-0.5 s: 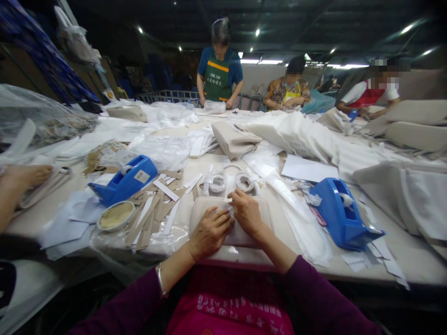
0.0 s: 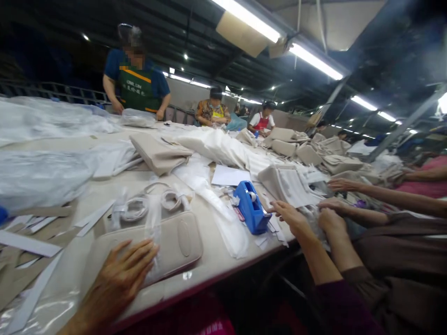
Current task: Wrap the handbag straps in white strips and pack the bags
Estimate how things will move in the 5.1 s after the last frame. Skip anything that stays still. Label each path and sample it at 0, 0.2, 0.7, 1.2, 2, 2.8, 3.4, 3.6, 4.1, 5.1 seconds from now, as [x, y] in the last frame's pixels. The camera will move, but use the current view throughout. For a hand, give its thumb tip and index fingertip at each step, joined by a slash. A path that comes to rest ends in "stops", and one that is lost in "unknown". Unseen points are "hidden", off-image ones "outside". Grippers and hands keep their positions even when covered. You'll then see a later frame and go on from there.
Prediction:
beige handbag with coiled wrapped straps: [145, 248] [142, 249] [145, 248] [150, 249] [149, 255] [150, 254] [147, 256] [143, 259] [149, 256] [147, 265]
piece of clear tape: hidden hidden [271, 227] [261, 226] [142, 231] [149, 211] hidden hidden hidden hidden
left hand: [147, 267]/[160, 251] [147, 268]/[161, 252] [143, 266]/[160, 251] [146, 268]/[159, 253] [145, 270]/[155, 253] [146, 271]/[157, 253] [145, 271]/[156, 252] [145, 272]/[153, 252] [98, 256]/[98, 236] [150, 203]/[165, 195]
right hand: [272, 203]/[269, 205] [264, 206]/[261, 204] [273, 223]/[272, 222] [266, 229]/[264, 237] [145, 231]/[150, 234] [148, 210]/[146, 206] [152, 232]/[145, 221] [167, 223]/[162, 204] [177, 229]/[180, 227] [183, 219]/[183, 214]

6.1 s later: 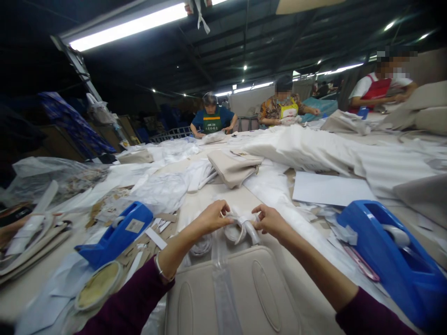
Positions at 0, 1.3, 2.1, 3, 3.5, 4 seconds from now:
beige handbag with coiled wrapped straps: [227, 293] [229, 296] [222, 244] [216, 251] hidden hidden
left hand: [232, 222]/[230, 215] [256, 234]/[274, 232] [267, 243]/[261, 247] [267, 251]/[256, 249] unknown
right hand: [254, 226]/[252, 216] [270, 267]/[267, 257] [259, 267]/[256, 250] unknown

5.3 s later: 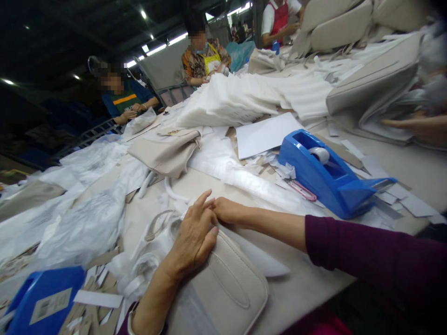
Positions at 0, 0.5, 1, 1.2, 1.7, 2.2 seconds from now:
beige handbag with coiled wrapped straps: [210, 284] [208, 291] [207, 292] [208, 292] [203, 298] [191, 283]
white foam strip: [251, 251] [258, 260] [233, 240] [220, 228] hidden hidden
left hand: [214, 227]/[216, 224] [219, 231]/[226, 230] [214, 236]/[224, 225] [215, 235]/[223, 225] [221, 231]/[222, 233] [113, 283]/[114, 258]
right hand: [208, 214]/[208, 220] [269, 247]/[246, 246] [244, 253]/[242, 248] [231, 244]/[230, 242] [206, 254]/[212, 208] [206, 258]/[210, 215]

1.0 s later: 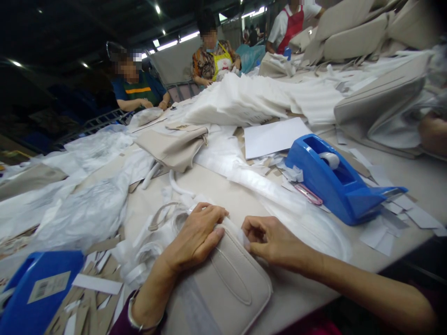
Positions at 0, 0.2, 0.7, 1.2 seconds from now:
beige handbag with coiled wrapped straps: [213, 284] [214, 284] [206, 291] [193, 277]
white foam strip: [240, 236] [227, 224] hidden hidden
left hand: [222, 230]/[231, 221] [223, 230]/[230, 221] [228, 227]/[227, 230] [122, 267]/[123, 243]
right hand: [249, 250]/[248, 245] [237, 240]/[237, 238] [212, 247]/[219, 204] [210, 252]/[215, 211]

